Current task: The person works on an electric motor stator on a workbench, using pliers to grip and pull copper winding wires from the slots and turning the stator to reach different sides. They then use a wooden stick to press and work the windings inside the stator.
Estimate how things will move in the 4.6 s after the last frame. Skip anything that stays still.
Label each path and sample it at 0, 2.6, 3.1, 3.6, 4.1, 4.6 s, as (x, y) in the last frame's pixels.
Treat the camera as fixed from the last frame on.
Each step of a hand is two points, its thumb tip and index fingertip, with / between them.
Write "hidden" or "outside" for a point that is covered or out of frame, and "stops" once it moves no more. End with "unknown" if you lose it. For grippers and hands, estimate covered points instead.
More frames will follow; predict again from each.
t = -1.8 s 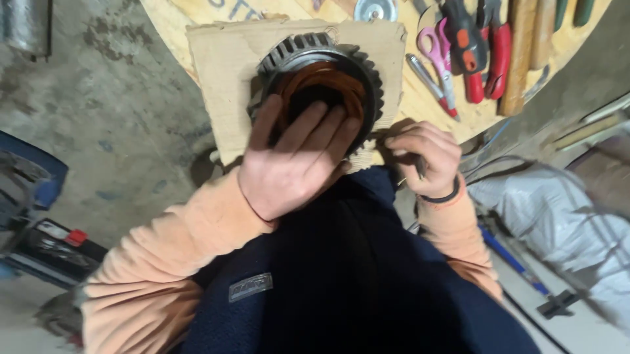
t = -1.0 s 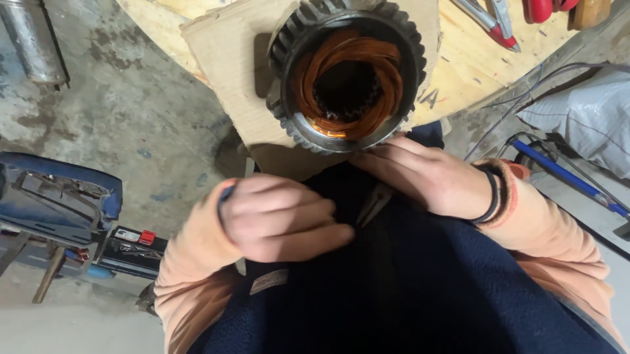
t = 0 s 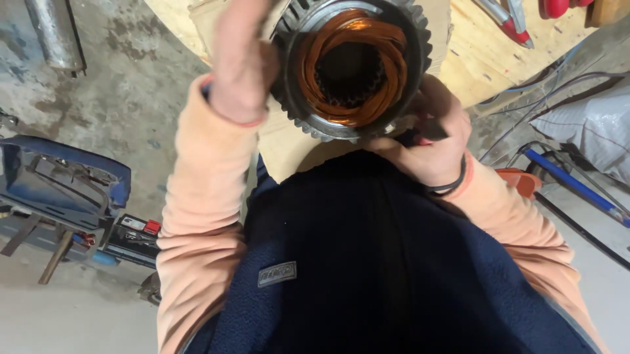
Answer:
motor stator with copper windings: (349, 67) (369, 64) (379, 74) (385, 79) (362, 73) (376, 66)
red-handled needle-nose pliers: (425, 133) (430, 73) (431, 91) (435, 92) (447, 100) (422, 148)
left hand: (254, 60)/outside (305, 94)/(303, 42) (359, 98)/(388, 93) (371, 101)/(397, 94) (338, 106)/(387, 89) (376, 136)/(374, 121)
right hand: (373, 143)/(418, 73) (564, 92)/(547, 89) (495, 86)/(487, 89) (481, 86)/(482, 82) (459, 105)/(453, 94) (427, 148)/(417, 132)

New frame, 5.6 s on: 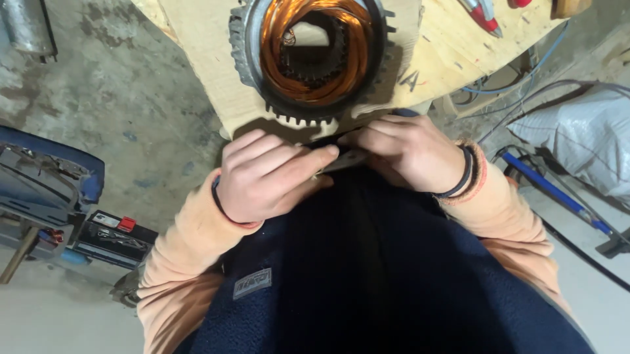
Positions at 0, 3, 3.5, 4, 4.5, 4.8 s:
motor stator with copper windings: (313, 49) hidden hidden (321, 50) (287, 20) (287, 20)
red-handled needle-nose pliers: (352, 157) hidden hidden (444, 106) (309, 158) (333, 157)

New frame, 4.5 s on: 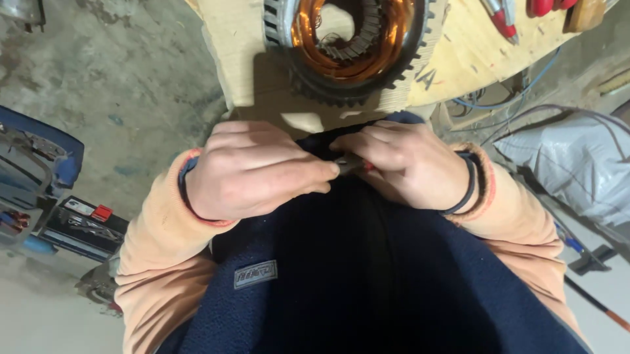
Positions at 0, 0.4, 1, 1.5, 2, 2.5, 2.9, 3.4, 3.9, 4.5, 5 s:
motor stator with copper windings: (349, 34) (349, 34) (345, 55) (323, 62) (313, 45) (320, 41) (320, 41) (319, 45) (322, 44) (323, 52) (319, 49)
red-handled needle-nose pliers: (354, 165) (372, 166) (400, 128) (403, 97) (384, 92) (387, 93) (386, 93) (376, 95) (381, 98) (395, 93) (377, 150)
left hand: (326, 187)/(332, 166) (161, 104)/(175, 97) (244, 81)/outside (289, 145)/(245, 24) (286, 98)/(297, 80) (296, 89)/(308, 78) (296, 91)/(306, 79) (297, 85)/(309, 79) (303, 85)/(305, 84) (311, 99)/(302, 90) (313, 105)/(306, 88)
right hand: (362, 170)/(340, 147) (378, 168)/(345, 131) (380, 119)/(406, 67) (377, 98)/(405, 26) (428, 71)/(410, 19) (450, 67)/(417, 13) (445, 73)/(419, 20) (441, 73)/(413, 18) (417, 85)/(404, 49) (404, 92)/(400, 68) (363, 141)/(355, 135)

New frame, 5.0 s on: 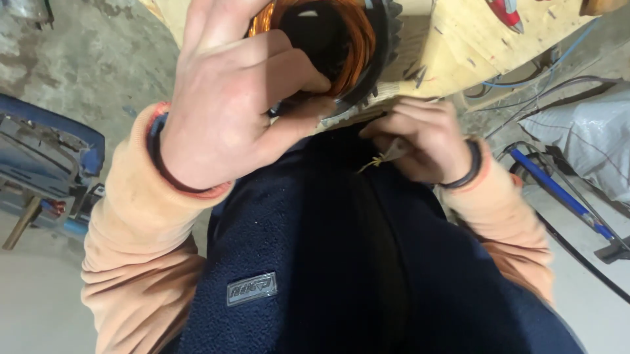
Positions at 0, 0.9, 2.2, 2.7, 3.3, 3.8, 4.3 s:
motor stator with copper windings: (325, 44) (310, 26) (310, 26) (325, 49) (337, 68) (328, 70) (298, 33)
red-handled needle-nose pliers: (396, 150) (353, 148) (434, 108) (430, 109) (422, 115) (418, 119) hidden
scrap of yellowish lacing string: (374, 162) (329, 159) hidden hidden hidden hidden hidden
left hand: (317, 112)/(309, 94) (320, 178)/(315, 143) (116, 66)/(109, 58) unknown
right hand: (381, 140)/(371, 133) (357, 154)/(333, 128) (434, 102)/(431, 85) (431, 98)/(429, 85) (426, 106)/(424, 94) (426, 112)/(427, 101) (435, 123)/(436, 113)

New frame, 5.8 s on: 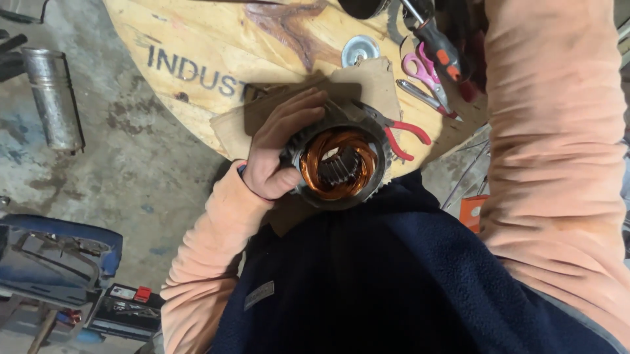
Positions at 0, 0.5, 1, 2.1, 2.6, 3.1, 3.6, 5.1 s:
motor stator with copper windings: (337, 162) (333, 159) (332, 148) (337, 150) (328, 148) (324, 152) (327, 163) (319, 177)
flat wooden stick: hidden hidden (545, 77) (349, 140) (318, 156) (300, 165) (351, 155) (266, 181)
left hand: (297, 172)/(316, 107) (295, 170)/(313, 109) (281, 162)/(305, 100) (289, 159)/(307, 106) (287, 158)/(309, 103) (288, 158)/(309, 107) (287, 180)/(314, 114) (254, 197)/(217, 197)

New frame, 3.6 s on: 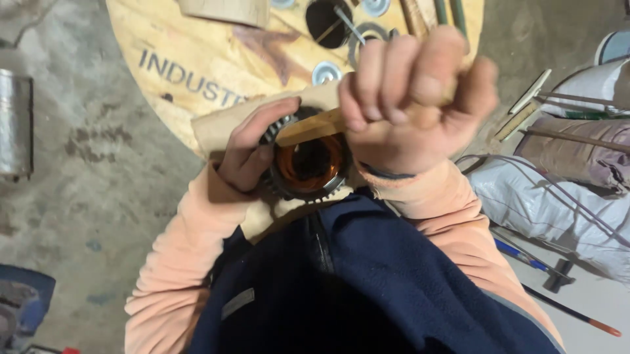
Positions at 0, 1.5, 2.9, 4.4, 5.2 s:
motor stator with copper windings: (307, 155) (304, 151) (283, 148) (281, 150) (281, 144)
flat wooden stick: (335, 121) (256, 148) (315, 113) (303, 139) (440, 87)
left hand: (273, 156)/(298, 109) (243, 166)/(210, 156) (267, 164)/(257, 115) (260, 153)/(255, 120) (275, 170)/(259, 122)
right hand: (499, 63)/(421, 106) (316, 127)/(315, 88) (294, 124)/(317, 92) (282, 142)/(301, 119) (424, 88)/(467, 44)

